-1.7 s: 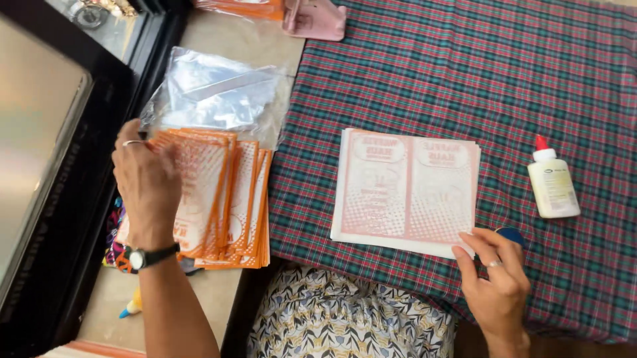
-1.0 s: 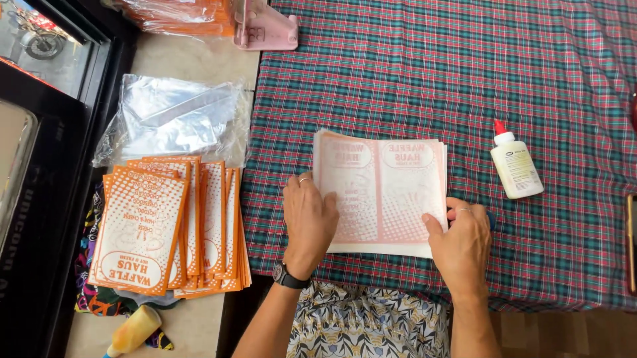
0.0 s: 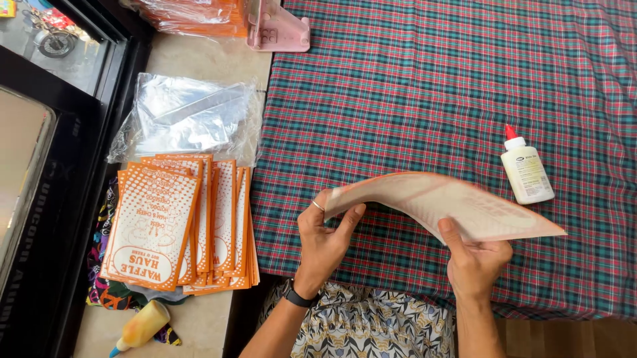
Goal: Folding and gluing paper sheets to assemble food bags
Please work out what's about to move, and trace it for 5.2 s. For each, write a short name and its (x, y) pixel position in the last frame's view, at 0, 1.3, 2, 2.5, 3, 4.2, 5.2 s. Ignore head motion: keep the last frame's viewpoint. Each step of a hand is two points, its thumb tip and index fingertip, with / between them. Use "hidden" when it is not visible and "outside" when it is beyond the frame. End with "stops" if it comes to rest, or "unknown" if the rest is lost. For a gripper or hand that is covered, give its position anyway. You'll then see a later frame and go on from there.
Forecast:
stack of printed paper sheets: (428, 197) (437, 204) (432, 203) (409, 226) (400, 227) stops
left hand: (361, 207)/(357, 188) (373, 217)/(373, 200) (364, 208)/(371, 202) (363, 232)/(332, 243) (387, 284)/(396, 276) (391, 281)/(396, 273) (393, 279)/(374, 260)
right hand: (445, 221)/(461, 210) (441, 222)/(459, 211) (441, 227)/(459, 212) (453, 264)/(458, 247) (447, 264)/(449, 252) (414, 279)/(413, 278) (416, 283)/(416, 280)

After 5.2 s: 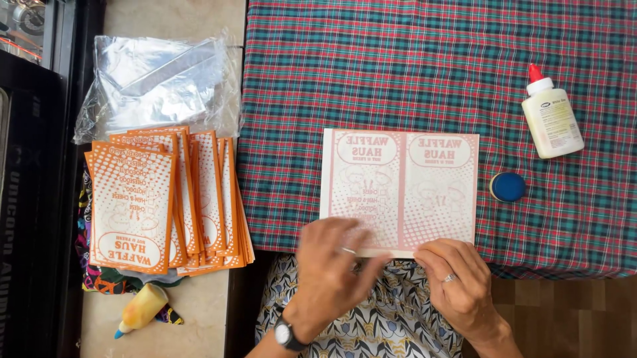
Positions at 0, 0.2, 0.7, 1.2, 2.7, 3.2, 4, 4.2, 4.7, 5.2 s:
stack of printed paper sheets: (400, 193) (398, 199) (443, 211) (422, 212) (411, 210) (412, 214) (404, 190) stops
left hand: (391, 254)/(369, 234) (317, 215)/(323, 231) (340, 231)/(336, 204) (364, 225)/(366, 212) (371, 222)/(361, 213) (363, 219)/(361, 213) (401, 261)/(405, 245) (395, 252)/(404, 243) (389, 251)/(398, 247) (393, 248)/(396, 249)
right hand: (418, 254)/(418, 251) (427, 267)/(429, 261) (483, 234)/(509, 181) (451, 237)/(458, 221) (441, 227)/(446, 213) (446, 229)/(455, 207) (450, 230)/(450, 213) (449, 231)/(449, 214) (460, 240)/(463, 236) (418, 256)/(416, 246)

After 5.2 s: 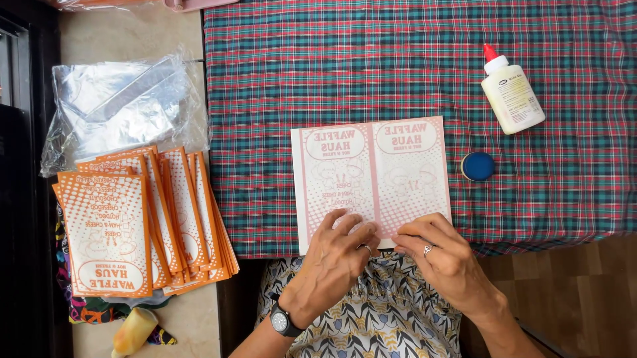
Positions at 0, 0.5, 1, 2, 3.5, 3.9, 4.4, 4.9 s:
left hand: (371, 240)/(375, 241) (383, 248)/(376, 242) (383, 244)/(369, 246) (372, 243)/(379, 232) (323, 236)/(309, 243) (322, 235)/(310, 241) (322, 234)/(308, 242) (303, 230)/(307, 240)
right hand: (396, 245)/(392, 236) (396, 244)/(394, 236) (397, 241)/(393, 235) (389, 239)/(389, 229) (382, 236)/(386, 231) stops

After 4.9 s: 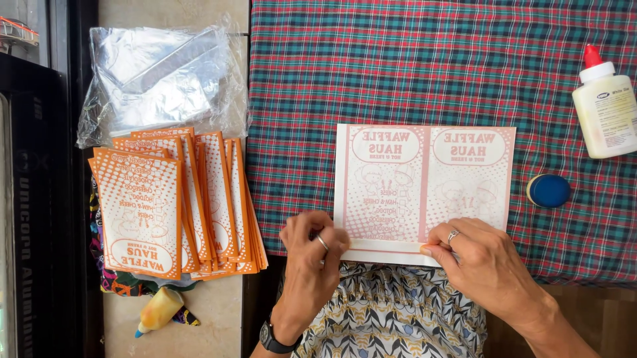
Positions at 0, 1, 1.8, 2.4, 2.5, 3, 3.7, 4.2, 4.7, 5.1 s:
small round blue container: (547, 191) (547, 191) (547, 191) (547, 191) (547, 191) (546, 200) (449, 262) (502, 264) (478, 264) (415, 266)
left hand: (340, 237)/(343, 248) (412, 305)/(414, 252) (409, 303)/(430, 249) (404, 297)/(429, 250) (404, 294)/(429, 250) (402, 292)/(426, 250) (399, 283)/(424, 248) (399, 279)/(425, 248) (362, 281)/(393, 255) (381, 287)/(380, 243)
right hand: (424, 248)/(435, 245) (450, 258)/(462, 257) (461, 254)/(479, 254) (473, 257)/(484, 248) (478, 257)/(492, 244) (520, 204)/(543, 200) (436, 272)/(441, 259) (487, 272)/(497, 259) (467, 274)/(476, 261) (402, 281)/(413, 251)

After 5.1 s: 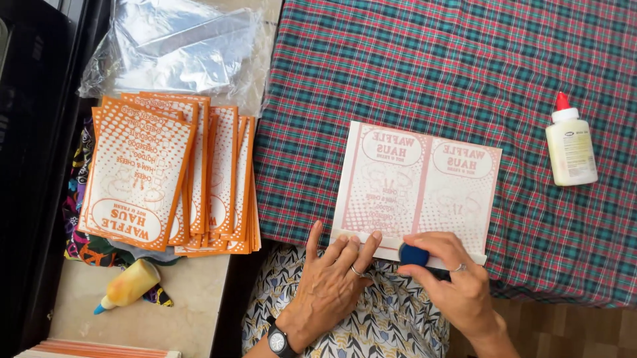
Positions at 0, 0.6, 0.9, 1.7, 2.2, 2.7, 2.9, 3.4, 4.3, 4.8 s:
printed Waffle Haus bag sheet: (418, 193) (420, 192) (421, 190) (420, 191) (422, 194) (424, 191) (406, 187) (411, 181) (408, 186) (407, 184)
small round blue container: (413, 255) (395, 245) (339, 228) (295, 201) stops
left hand: (370, 280)/(377, 234) (397, 272)/(399, 253) (336, 245)/(344, 235) (299, 218)/(339, 205) (343, 237)/(336, 239) (365, 258)/(369, 214) (356, 239)/(369, 225) (404, 251)/(411, 241) (420, 273)/(437, 261) (429, 260)/(436, 261)
right hand: (396, 270)/(412, 241) (406, 257)/(405, 245) (406, 254)/(403, 247) (405, 256)/(405, 245) (404, 252)/(408, 244) (388, 236)/(393, 238) (417, 252)/(416, 242) (460, 262)/(458, 256) (450, 269)/(454, 266) (460, 267)/(464, 260)

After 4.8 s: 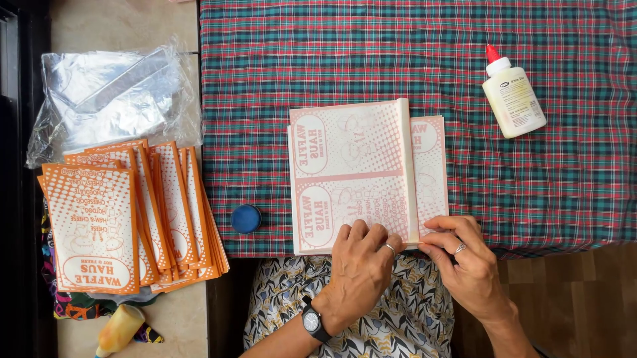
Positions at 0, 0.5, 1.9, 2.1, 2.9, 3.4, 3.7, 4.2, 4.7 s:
small round blue container: (246, 219) (246, 219) (246, 219) (246, 219) (246, 219) (246, 219) (246, 219) (373, 242) (346, 246)
left hand: (390, 244)/(397, 243) (400, 234)/(389, 240) (401, 235)/(390, 228) (378, 245)/(364, 234) (318, 245)/(305, 248) (305, 245)/(299, 239) (287, 236)/(296, 225) (368, 271)/(381, 240) (364, 262)/(359, 268)
right hand: (422, 244)/(424, 237) (418, 239)/(424, 238) (425, 258)/(417, 252) (416, 262)/(409, 252) (398, 262)/(385, 247) (405, 258)/(384, 245) (404, 260)/(384, 244) (398, 263)/(388, 248) (408, 261)/(385, 245)

